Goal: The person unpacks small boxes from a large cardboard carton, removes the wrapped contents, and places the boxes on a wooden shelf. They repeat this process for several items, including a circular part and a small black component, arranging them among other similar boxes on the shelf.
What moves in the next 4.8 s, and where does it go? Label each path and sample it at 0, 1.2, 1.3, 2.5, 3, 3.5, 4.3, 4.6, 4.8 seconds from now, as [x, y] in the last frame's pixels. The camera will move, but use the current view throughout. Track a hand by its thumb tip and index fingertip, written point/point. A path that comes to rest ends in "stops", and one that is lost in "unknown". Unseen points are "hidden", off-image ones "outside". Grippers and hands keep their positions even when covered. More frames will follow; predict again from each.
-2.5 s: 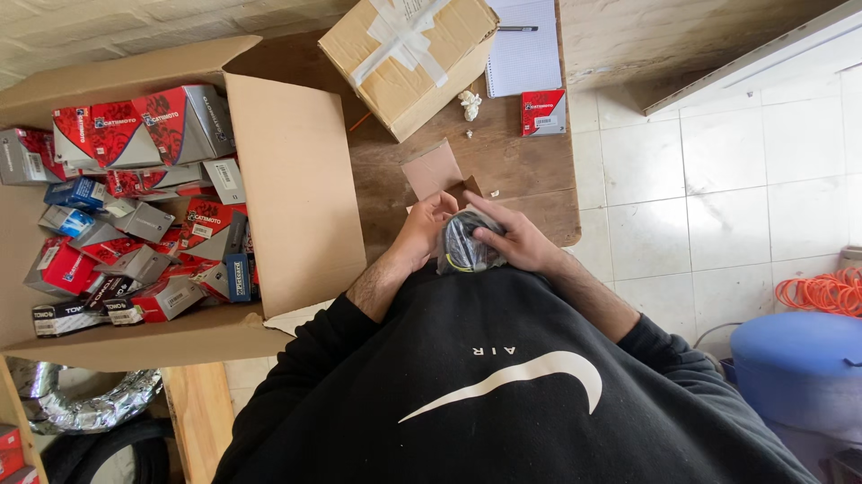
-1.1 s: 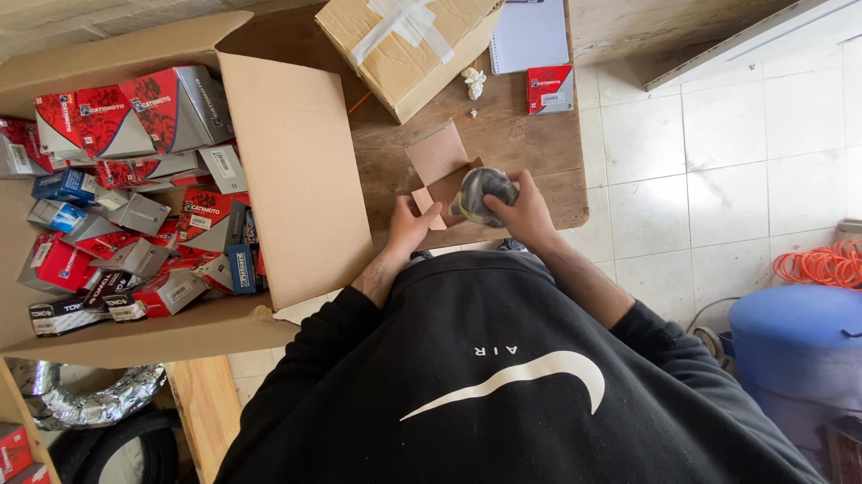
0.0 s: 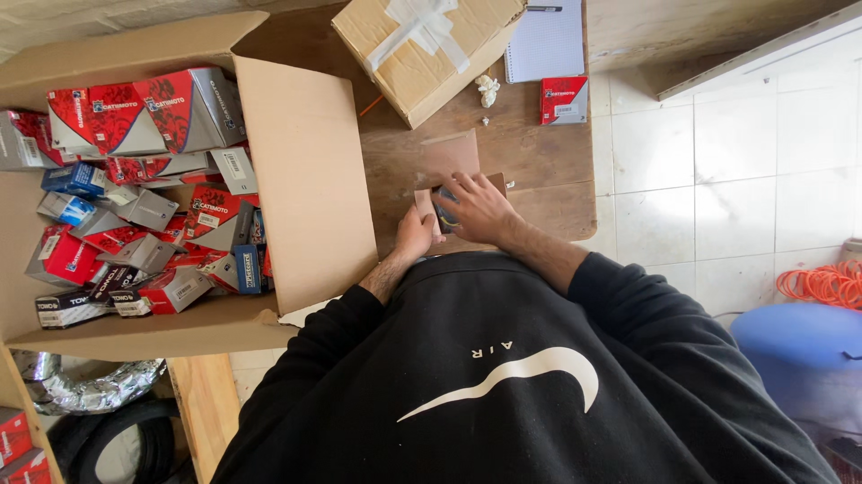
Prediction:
left hand: [433, 213]/[426, 210] [432, 213]/[418, 206] [430, 214]/[416, 206] [433, 217]/[418, 203] [433, 220]/[417, 203] [448, 222]/[433, 207] [445, 208]/[423, 169] [421, 198]/[443, 194] [451, 228]/[434, 202]
right hand: [461, 214]/[442, 195] [468, 209]/[473, 207] [469, 210]/[475, 207] [461, 213]/[462, 208] [451, 210]/[454, 213] [462, 215]/[468, 212] [478, 215]/[475, 200] [477, 225]/[477, 180] [477, 220]/[478, 206]

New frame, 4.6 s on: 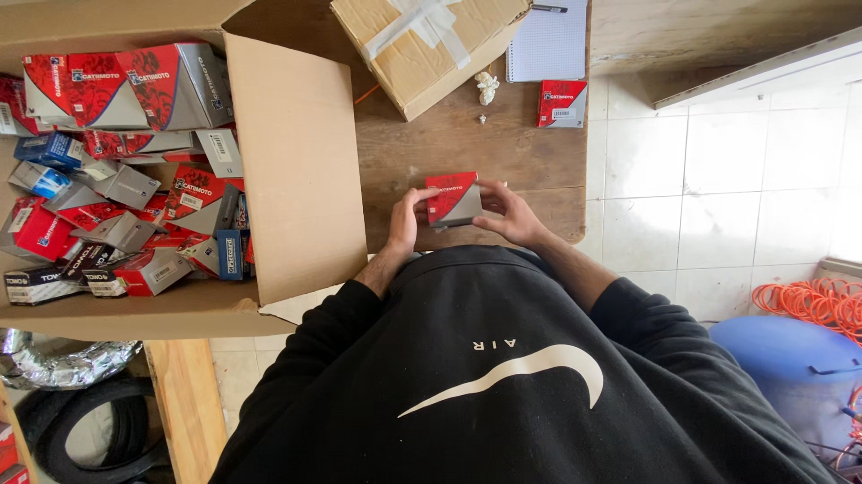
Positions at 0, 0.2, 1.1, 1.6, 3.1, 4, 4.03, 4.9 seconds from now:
small red and grey Catimoto box: [454, 199] [453, 198] [450, 197] [451, 193] [375, 390] outside outside outside
left hand: [415, 191]/[437, 189] [443, 224]/[427, 197] [437, 226]/[421, 208] [431, 204]/[420, 203] [323, 474]/[312, 426] outside outside outside
right hand: [469, 224]/[472, 178] [470, 218]/[471, 204] [475, 223]/[480, 222] [468, 213]/[476, 190] outside/[328, 437] outside outside outside

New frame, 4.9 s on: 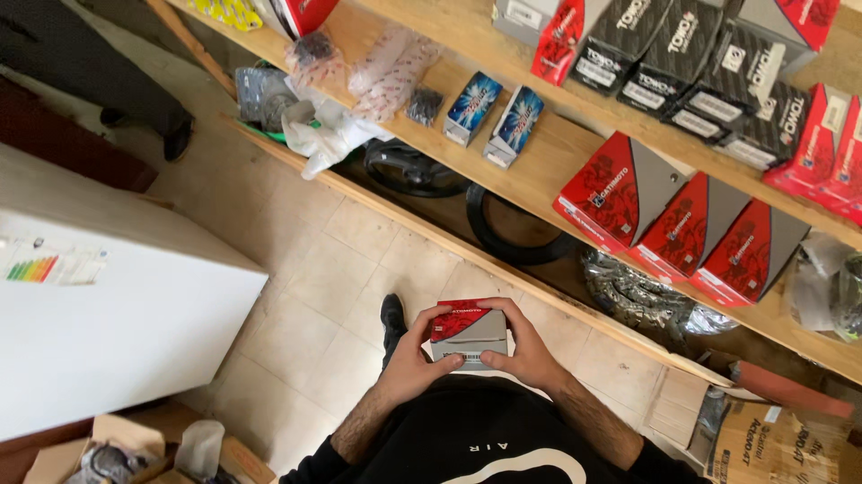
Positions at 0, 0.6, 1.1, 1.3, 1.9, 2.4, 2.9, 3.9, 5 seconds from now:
small red and grey Catimoto box: [467, 332] [430, 159] [452, 89] [454, 92] [478, 67] [502, 33] [478, 37] hidden hidden
left hand: [466, 359]/[453, 308] [377, 142]/[378, 74] [413, 45]/outside [410, 32]/outside outside [423, 19]/outside [432, 189]/[430, 190] outside outside
right hand: [477, 359]/[478, 305] [381, 147]/[433, 90] [412, 47]/outside [411, 35]/outside [439, 7]/outside [439, 13]/outside [461, 243]/[469, 253] outside outside

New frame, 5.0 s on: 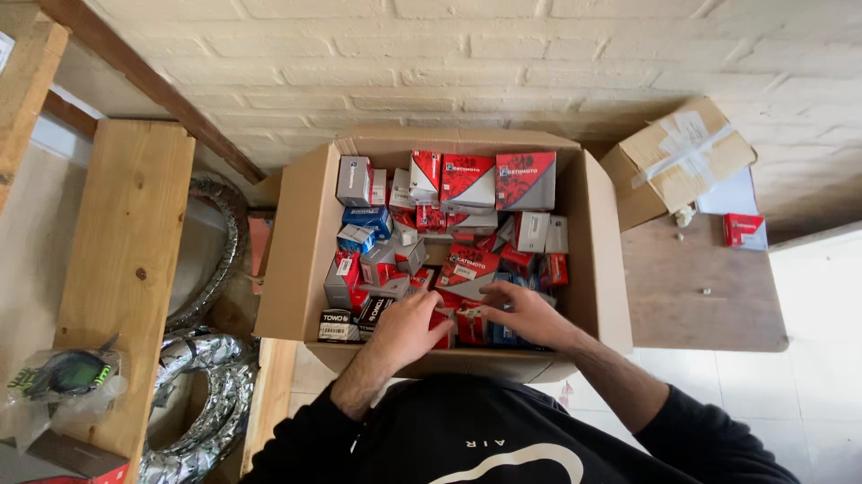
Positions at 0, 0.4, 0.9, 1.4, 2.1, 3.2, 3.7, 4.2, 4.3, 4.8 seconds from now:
red and grey Catimoto box with barcode sticker on its face: [467, 272] [472, 266] [462, 273] [477, 284] [613, 417] outside [817, 401] outside outside outside
left hand: [447, 317]/[438, 308] [477, 296]/[449, 266] [461, 265]/[444, 257] [454, 314]/[443, 244] [559, 410]/[572, 344] outside/[841, 436] [781, 399]/[791, 351] [838, 326]/outside outside outside
right hand: [484, 309]/[482, 291] [476, 279]/[493, 276] [478, 281]/[488, 288] [503, 303]/[520, 271] outside/[674, 391] outside [799, 444]/outside outside outside outside

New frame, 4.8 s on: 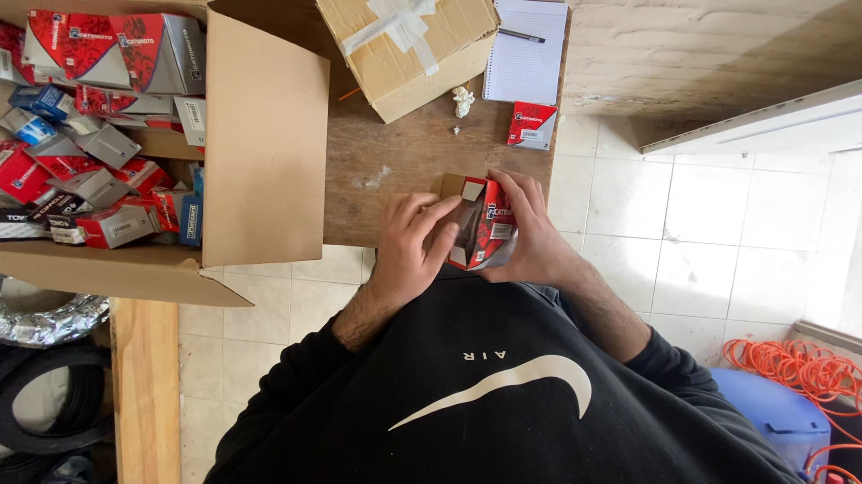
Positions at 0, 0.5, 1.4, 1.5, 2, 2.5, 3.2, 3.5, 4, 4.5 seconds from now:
red and grey Catimoto box with barcode sticker on its face: [485, 225] [438, 222] [404, 219] [408, 218] [418, 216] [421, 215] [399, 173] [381, 169] [397, 165] [404, 173]
round metal part in red-printed plastic bag: [467, 226] [414, 215] [371, 204] [376, 206] [380, 207] [384, 203] [348, 229] [341, 221] [349, 211] [380, 216]
left hand: [452, 219]/[463, 201] [373, 184]/[383, 186] [335, 170]/[344, 150] [334, 171]/[354, 162] [346, 187]/[356, 161] [385, 229]/[371, 194] [357, 231]/[356, 229] [341, 222]/[339, 219] [344, 227]/[342, 234] [369, 216]/[377, 219]
right hand: [470, 276]/[488, 174] [429, 271]/[442, 173] [387, 264]/[404, 171] [394, 262]/[409, 170] [398, 259]/[418, 169] [393, 255]/[427, 167] [390, 175]/[412, 163] [350, 257]/[381, 164] [401, 198]/[396, 191] [413, 190]/[407, 185]

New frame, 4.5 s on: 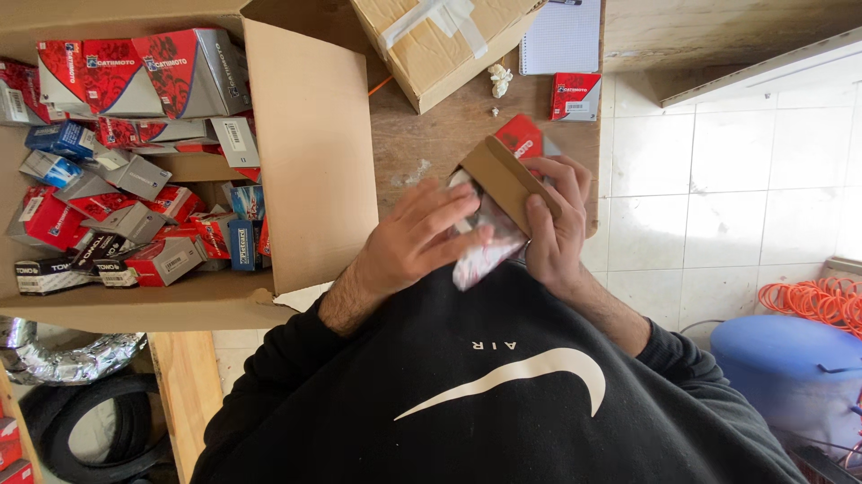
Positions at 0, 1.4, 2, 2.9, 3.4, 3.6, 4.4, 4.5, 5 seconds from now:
red and grey Catimoto box with barcode sticker on its face: [512, 172] [471, 217] [468, 231] [469, 232] [476, 227] [490, 237] [457, 250] [449, 254] [449, 199]
round metal part in red-printed plastic bag: [488, 222] [473, 214] [466, 226] [474, 209] [478, 201] hidden hidden hidden hidden
left hand: [467, 221]/[494, 227] [454, 205]/[461, 188] [446, 206]/[453, 208] [447, 214]/[446, 226] [443, 200]/[454, 205] [453, 202]/[475, 180] [430, 209]/[448, 206] [426, 217]/[442, 216] [412, 211]/[400, 208]
right hand: [530, 191]/[510, 185] [457, 233]/[480, 179] [459, 247]/[464, 217] [459, 237]/[458, 225] [520, 199]/[507, 197] [521, 194]/[544, 175] [484, 216]/[482, 208] [476, 223]/[471, 224] [477, 231]/[491, 168]

